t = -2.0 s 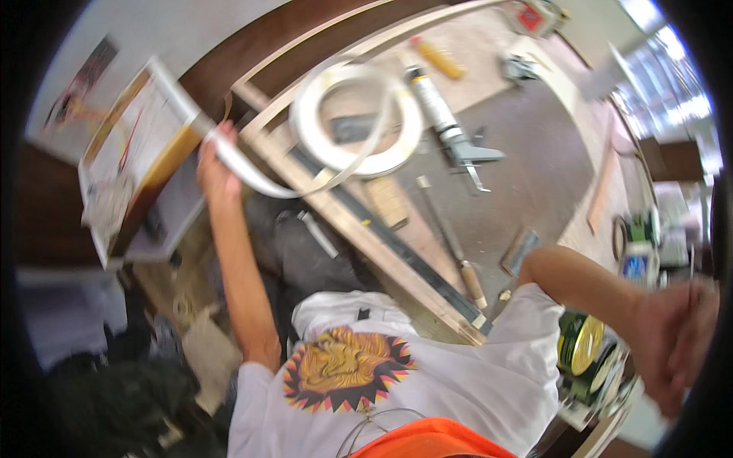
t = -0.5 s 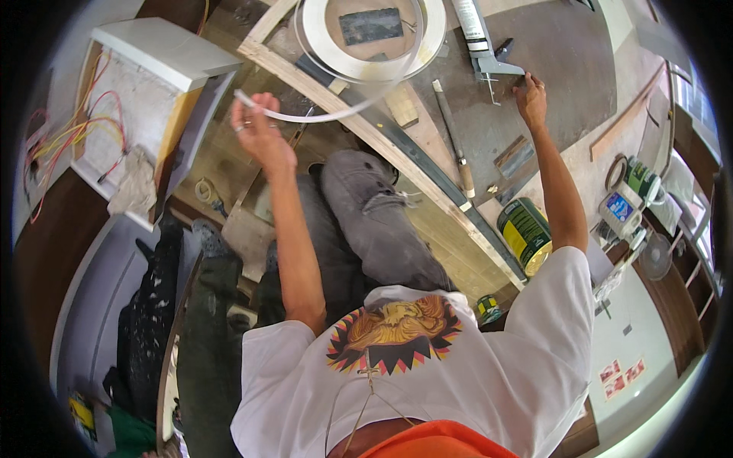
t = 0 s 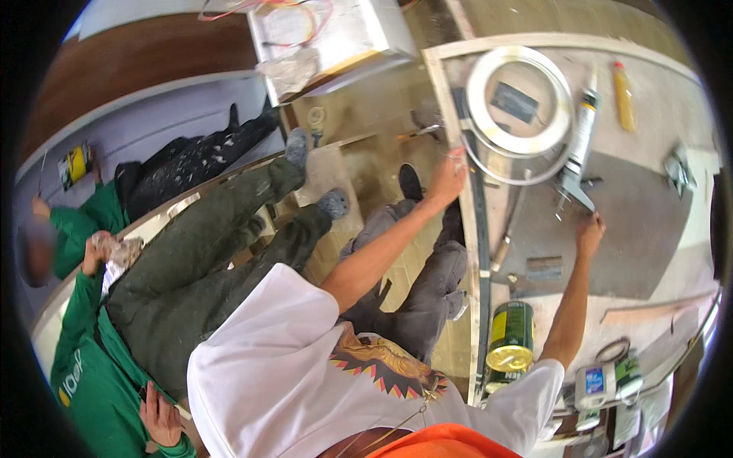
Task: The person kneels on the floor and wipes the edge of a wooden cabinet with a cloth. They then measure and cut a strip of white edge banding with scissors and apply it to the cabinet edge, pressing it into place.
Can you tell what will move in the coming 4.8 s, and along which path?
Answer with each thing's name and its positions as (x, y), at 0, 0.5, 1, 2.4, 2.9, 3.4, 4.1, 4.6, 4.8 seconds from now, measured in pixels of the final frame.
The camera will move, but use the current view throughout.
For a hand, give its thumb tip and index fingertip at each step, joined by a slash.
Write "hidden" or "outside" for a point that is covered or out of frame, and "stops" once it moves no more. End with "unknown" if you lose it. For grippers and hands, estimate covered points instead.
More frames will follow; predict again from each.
yellow pencil: hidden hidden hidden (709, 171) (567, 224) (494, 300) (475, 243) (499, 192) (474, 140)
left hand: (459, 162)/(455, 146) (557, 120)/(558, 107) (623, 138)/(630, 136) (617, 146)/(629, 149) (621, 145)/(632, 147) (541, 220)/(550, 215) (459, 141)/(455, 137) (430, 126)/(428, 125) (402, 105)/(405, 103)
right hand: (583, 219)/(592, 209) (587, 216)/(593, 201) (578, 221)/(589, 209) (700, 178)/(702, 177) (556, 222)/(559, 223) (488, 295)/(488, 301) (471, 238)/(474, 250) (496, 189)/(500, 195) (474, 137)/(479, 139)

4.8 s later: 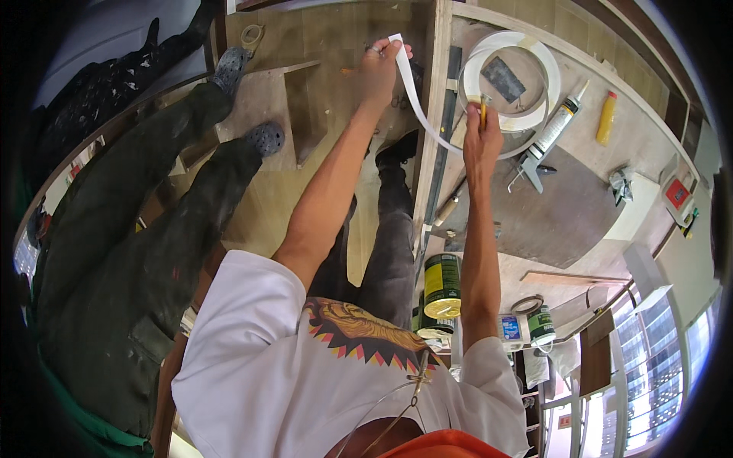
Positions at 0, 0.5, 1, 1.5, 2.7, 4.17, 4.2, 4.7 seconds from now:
roll of white edge banding: (508, 85) (508, 85) (507, 86) (504, 80) (478, 79) (482, 122) (482, 122) (489, 127)
yellow pencil: (482, 114) (441, 67) (441, 67) (483, 127) (473, 148) stops
black-handled scissors: hidden hidden hidden hidden (384, 94) (454, 163) (452, 160) (447, 144)
left hand: (396, 43)/(396, 41) (407, 37)/(415, 37) (411, 34)/(422, 34) (439, 76)/(429, 65) (383, 20)/(395, 26) (444, 144)/(440, 138) (443, 145)/(439, 139) (438, 150)/(436, 146)
right hand: (474, 107)/(473, 109) (428, 63)/(429, 65) (429, 66)/(432, 66) (475, 128)/(477, 123) (398, 118)/(397, 113) (431, 167)/(451, 165) (429, 165)/(451, 163) (425, 162)/(448, 159)

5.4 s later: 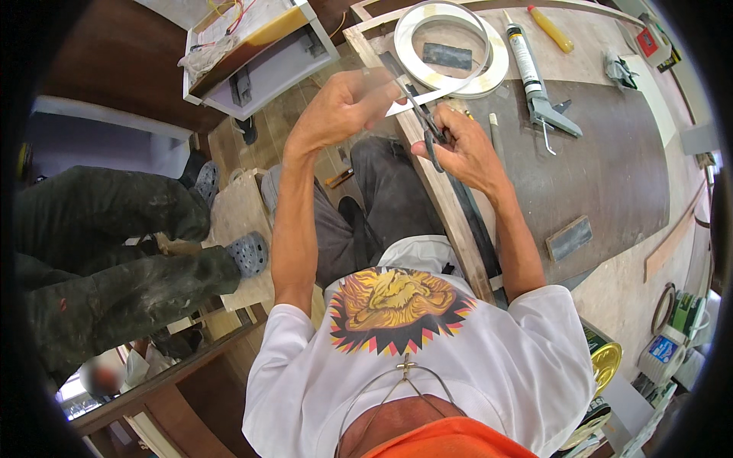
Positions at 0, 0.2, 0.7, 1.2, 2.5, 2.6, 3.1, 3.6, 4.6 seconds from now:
black-handled scissors: (427, 126) (425, 126) (452, 139) (450, 168) stops
left hand: (396, 88)/(395, 107) (392, 90)/(393, 110) (382, 83)/(392, 95) (295, 41)/(302, 51) (323, 33)/(327, 29) (325, 35)/(330, 32) (311, 25)/(323, 20) (317, 24)/(332, 18) (314, 21)/(323, 21)
right hand: (412, 152)/(441, 138) (411, 153)/(441, 142) (436, 154)/(461, 153) (459, 180)/(476, 169) (340, 57)/(345, 59) (339, 55)/(344, 57) (319, 46)/(326, 47) (323, 39)/(327, 44) (487, 138)/(495, 136)

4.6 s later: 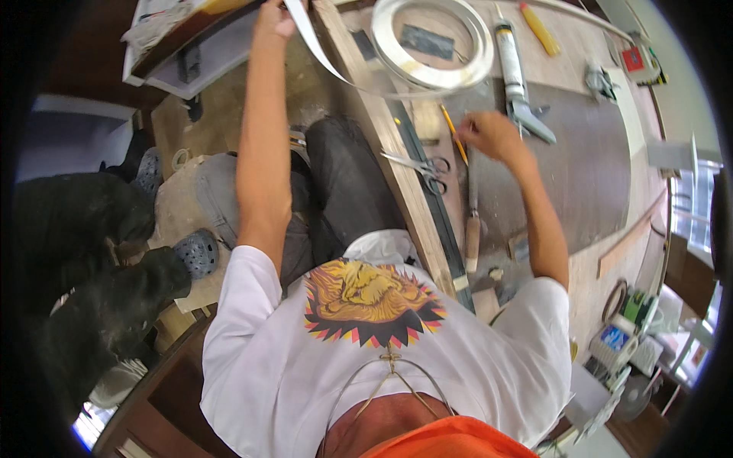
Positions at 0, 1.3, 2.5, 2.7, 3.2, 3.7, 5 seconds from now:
yellow pencil: (455, 134) outside outside outside outside outside outside
right hand: (459, 135)/(467, 133) outside outside outside outside outside outside

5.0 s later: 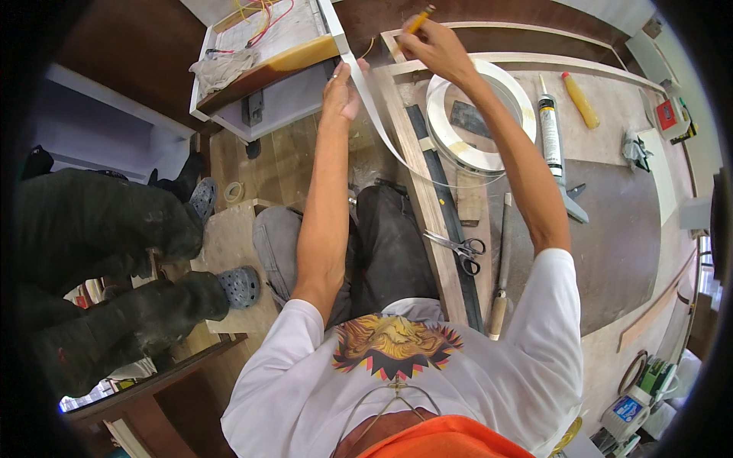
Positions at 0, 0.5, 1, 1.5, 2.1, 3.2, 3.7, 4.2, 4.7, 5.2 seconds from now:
yellow pencil: (417, 23) (493, 137) (497, 153) stops
black-handled scissors: (459, 248) (459, 248) (459, 247) (471, 248) (481, 246) (384, 192) (395, 290) (395, 277) stops
left hand: (344, 63)/(349, 58) (363, 62)/(370, 53) (371, 46)/(385, 42) (373, 66)/(374, 49) (311, 147)/(299, 118) (300, 207)/(308, 208) (358, 238)/(365, 238) (366, 244)/(375, 244) (368, 246)/(377, 248) (370, 248)/(380, 250)
right hand: (402, 36)/(404, 37) (490, 146)/(495, 138) (476, 264)/(480, 246) (479, 261)/(483, 248) (477, 266)/(470, 245) (375, 203)/(378, 184) (393, 315)/(396, 309) (388, 296)/(394, 291) stops

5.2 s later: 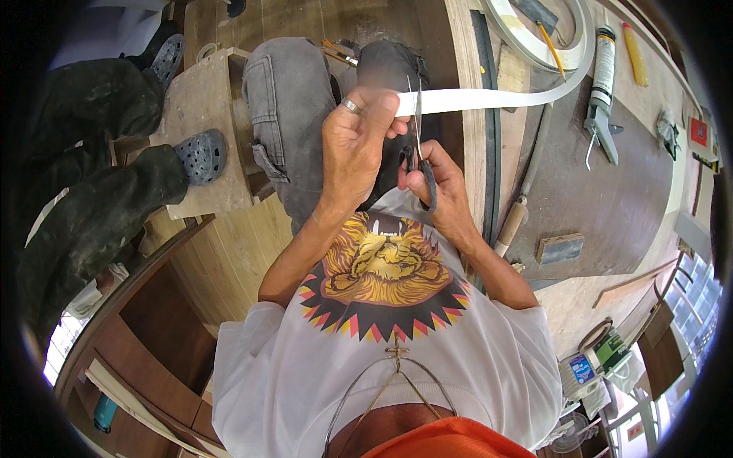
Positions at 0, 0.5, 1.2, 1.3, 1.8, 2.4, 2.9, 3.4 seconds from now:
black-handled scissors: (419, 151) (418, 152) (422, 148) (446, 142) (492, 119) (502, 112) stops
small white edge banding piece: hidden hidden (409, 107) (405, 101) (422, 62) outside outside outside
right hand: (406, 174)/(406, 170) (396, 175)/(408, 171) (405, 172)/(417, 170) (421, 163)/(432, 161) (496, 144)/(508, 138) outside outside outside

